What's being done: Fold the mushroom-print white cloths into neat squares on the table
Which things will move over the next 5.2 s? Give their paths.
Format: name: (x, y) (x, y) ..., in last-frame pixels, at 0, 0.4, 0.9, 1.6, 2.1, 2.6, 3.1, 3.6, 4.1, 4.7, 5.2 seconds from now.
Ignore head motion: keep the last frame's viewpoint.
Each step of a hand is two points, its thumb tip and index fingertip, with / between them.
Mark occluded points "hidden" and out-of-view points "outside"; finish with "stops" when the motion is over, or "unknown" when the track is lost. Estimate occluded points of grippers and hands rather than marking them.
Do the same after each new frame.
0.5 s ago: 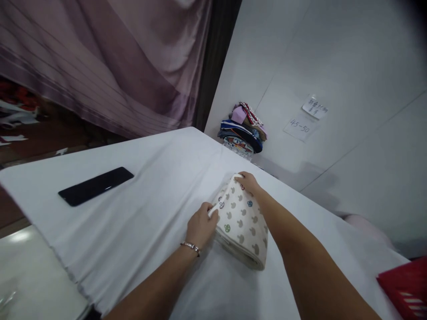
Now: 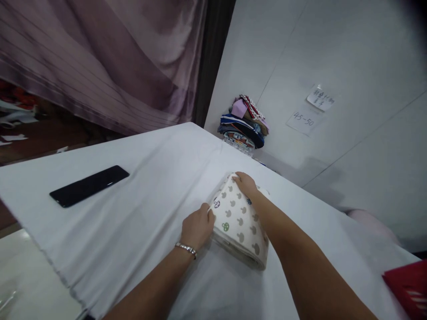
white mushroom-print cloth: (240, 220) (240, 219) (241, 212) (243, 210) (245, 213) (255, 221) (255, 223) (256, 223) (257, 221) (253, 221) (255, 224)
left hand: (210, 211)/(208, 214) (210, 211)/(208, 213) (218, 209)/(217, 196) (237, 214)/(232, 200) (227, 205)/(217, 195) (244, 226)/(226, 210) (243, 225)/(228, 210) (244, 226)/(227, 209) (250, 244)/(247, 222) (250, 249)/(247, 224) (236, 215)/(227, 199)
right hand: (234, 177)/(235, 174) (231, 185)/(232, 175) (247, 193)/(249, 183) (261, 201)/(265, 193) (264, 235)/(274, 225) (299, 245)/(295, 232) (284, 256)/(297, 235) (291, 261)/(287, 246) (291, 262)/(288, 246) (267, 235)/(272, 214) (275, 222)/(278, 212)

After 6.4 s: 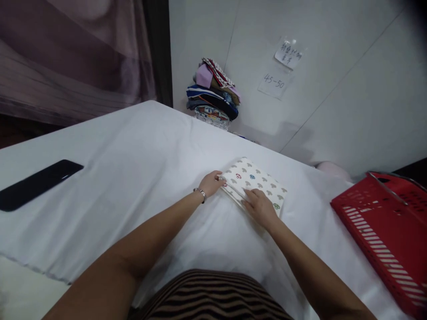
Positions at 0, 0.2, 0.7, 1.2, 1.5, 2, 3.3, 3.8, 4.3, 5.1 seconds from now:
left hand: (225, 181)/(222, 175) (227, 184)/(227, 172) (222, 180)/(226, 174) (223, 178)/(226, 176) (225, 183)/(223, 174) (232, 200)/(235, 198) (238, 199)/(238, 201) (239, 201)/(238, 200) (238, 200)/(238, 200) (239, 202)/(239, 205)
right hand: (245, 200)/(243, 192) (250, 201)/(247, 196) (247, 204)/(246, 201) (248, 206)/(248, 204) (249, 207)/(249, 204) (249, 206)/(249, 201) (247, 204)/(247, 192) (247, 206)/(245, 204) (247, 202)/(245, 203) (244, 206)/(241, 204)

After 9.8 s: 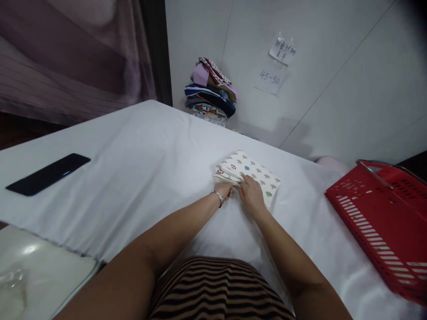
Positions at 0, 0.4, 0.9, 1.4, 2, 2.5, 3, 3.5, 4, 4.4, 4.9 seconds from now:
left hand: (235, 186)/(231, 189) (234, 187)/(229, 190) (235, 191)/(230, 193) (236, 192)/(234, 193) (234, 190)/(234, 190) (219, 183)/(219, 181) (214, 179)/(215, 181) (211, 181)/(211, 183) (207, 183)/(208, 180) stops
right hand: (241, 187)/(239, 186) (240, 189)/(237, 188) (237, 192)/(234, 192) (238, 193)/(235, 191) (238, 194)/(235, 189) (238, 194)/(235, 192) (237, 194)/(234, 192) (236, 196)/(232, 192) stops

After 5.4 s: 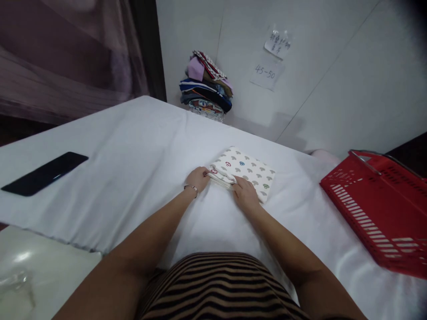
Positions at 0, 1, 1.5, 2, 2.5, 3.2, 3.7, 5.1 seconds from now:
left hand: (208, 176)/(210, 175) (210, 176)/(211, 174) (210, 179)/(212, 173) (207, 177)/(210, 175) (209, 184)/(216, 180) (215, 174)/(224, 170) (213, 173)/(215, 173) (242, 194)/(244, 194)
right hand: (235, 190)/(231, 187) (235, 189)/(231, 186) (235, 190)/(231, 187) (235, 192)/(231, 187) (235, 192)/(230, 188) (235, 191)/(231, 188) (236, 193)/(230, 190) (259, 199)/(254, 191)

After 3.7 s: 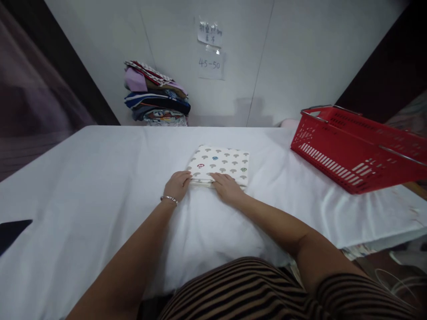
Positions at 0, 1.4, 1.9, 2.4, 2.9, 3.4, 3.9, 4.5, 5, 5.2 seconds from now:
left hand: (189, 178)/(192, 177) (224, 186)/(226, 185) (225, 182)/(225, 183) (225, 192)/(226, 192) (225, 184)/(224, 187) (229, 188)/(229, 189) (231, 187)/(232, 186) (232, 190)/(233, 187) (229, 194)/(230, 194) (230, 196)/(230, 194)
right hand: (217, 187)/(212, 187) (241, 184)/(234, 179) (233, 183)/(230, 177) (234, 180)/(231, 174) (233, 183)/(230, 175) (234, 181)/(230, 174) (236, 182)/(230, 174) (236, 181)/(231, 175) (235, 187)/(230, 177) (234, 184)/(231, 178)

